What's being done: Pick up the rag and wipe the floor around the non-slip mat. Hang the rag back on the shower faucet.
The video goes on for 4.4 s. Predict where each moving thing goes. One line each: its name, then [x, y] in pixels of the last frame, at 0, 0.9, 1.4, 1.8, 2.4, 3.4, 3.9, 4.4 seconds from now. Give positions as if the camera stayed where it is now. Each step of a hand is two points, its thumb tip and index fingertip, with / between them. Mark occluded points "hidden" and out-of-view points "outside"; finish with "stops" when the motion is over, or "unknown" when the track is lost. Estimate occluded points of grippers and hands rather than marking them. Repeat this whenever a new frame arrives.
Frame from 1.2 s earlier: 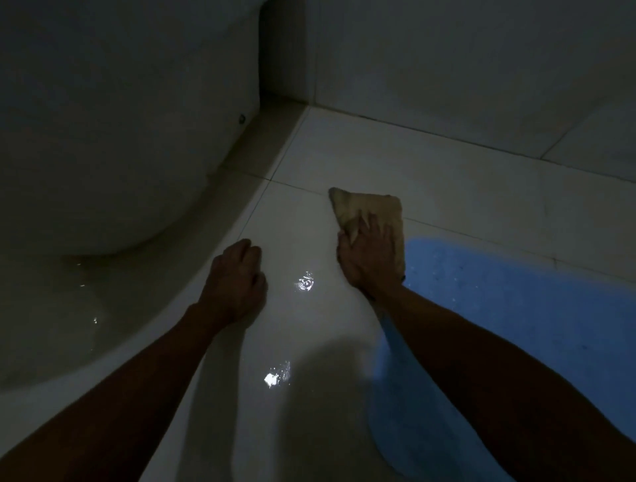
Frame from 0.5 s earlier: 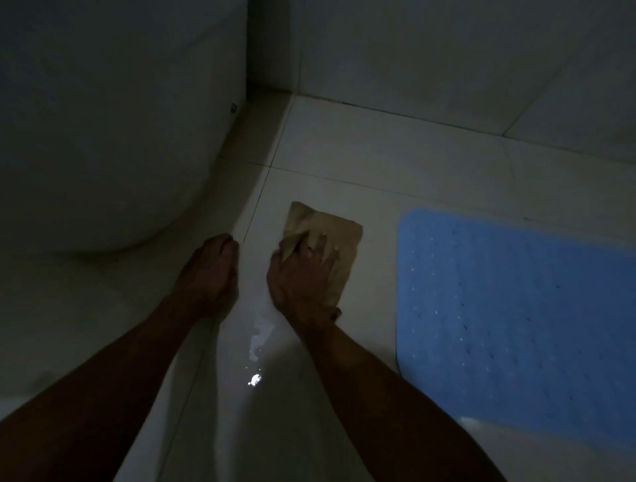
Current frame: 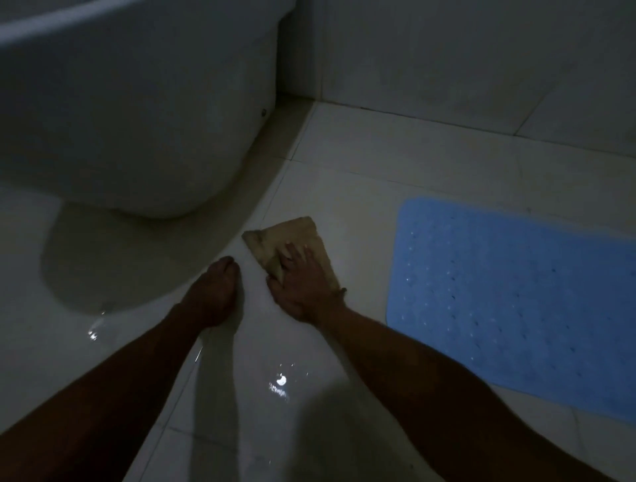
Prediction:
tan cloth rag: [292, 256] [328, 315] [236, 369] [317, 406] [531, 450] outside hidden hidden
left hand: [234, 288]/[228, 265] [213, 313]/[222, 284] [189, 346]/[196, 309] [245, 375]/[249, 344] [412, 417]/[413, 388] outside unknown
right hand: [269, 277]/[274, 254] [286, 312]/[311, 291] [191, 402]/[210, 358] [283, 441]/[293, 397] [503, 460]/[518, 426] outside unknown

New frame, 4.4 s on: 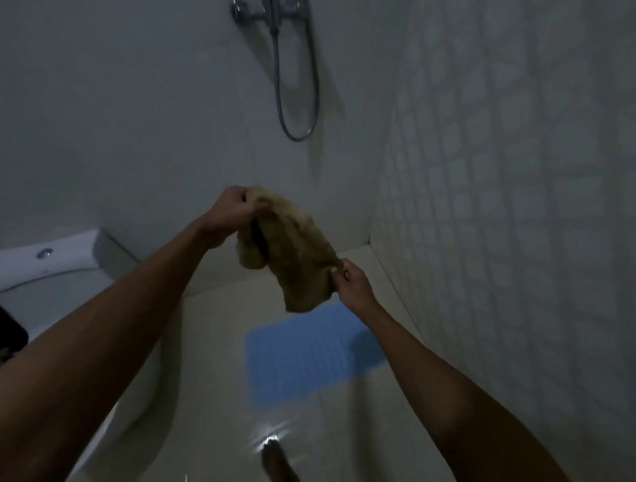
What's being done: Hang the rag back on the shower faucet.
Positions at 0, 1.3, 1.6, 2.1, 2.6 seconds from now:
tan cloth rag: [290, 250] outside [240, 3] [235, 23] [230, 12]
left hand: [270, 206]/[273, 206] outside [235, 47]/[224, 29] [229, 24]/[221, 16] [222, 27]/[213, 5]
right hand: [333, 271]/[329, 274] outside outside outside [238, 8]/[243, 2]

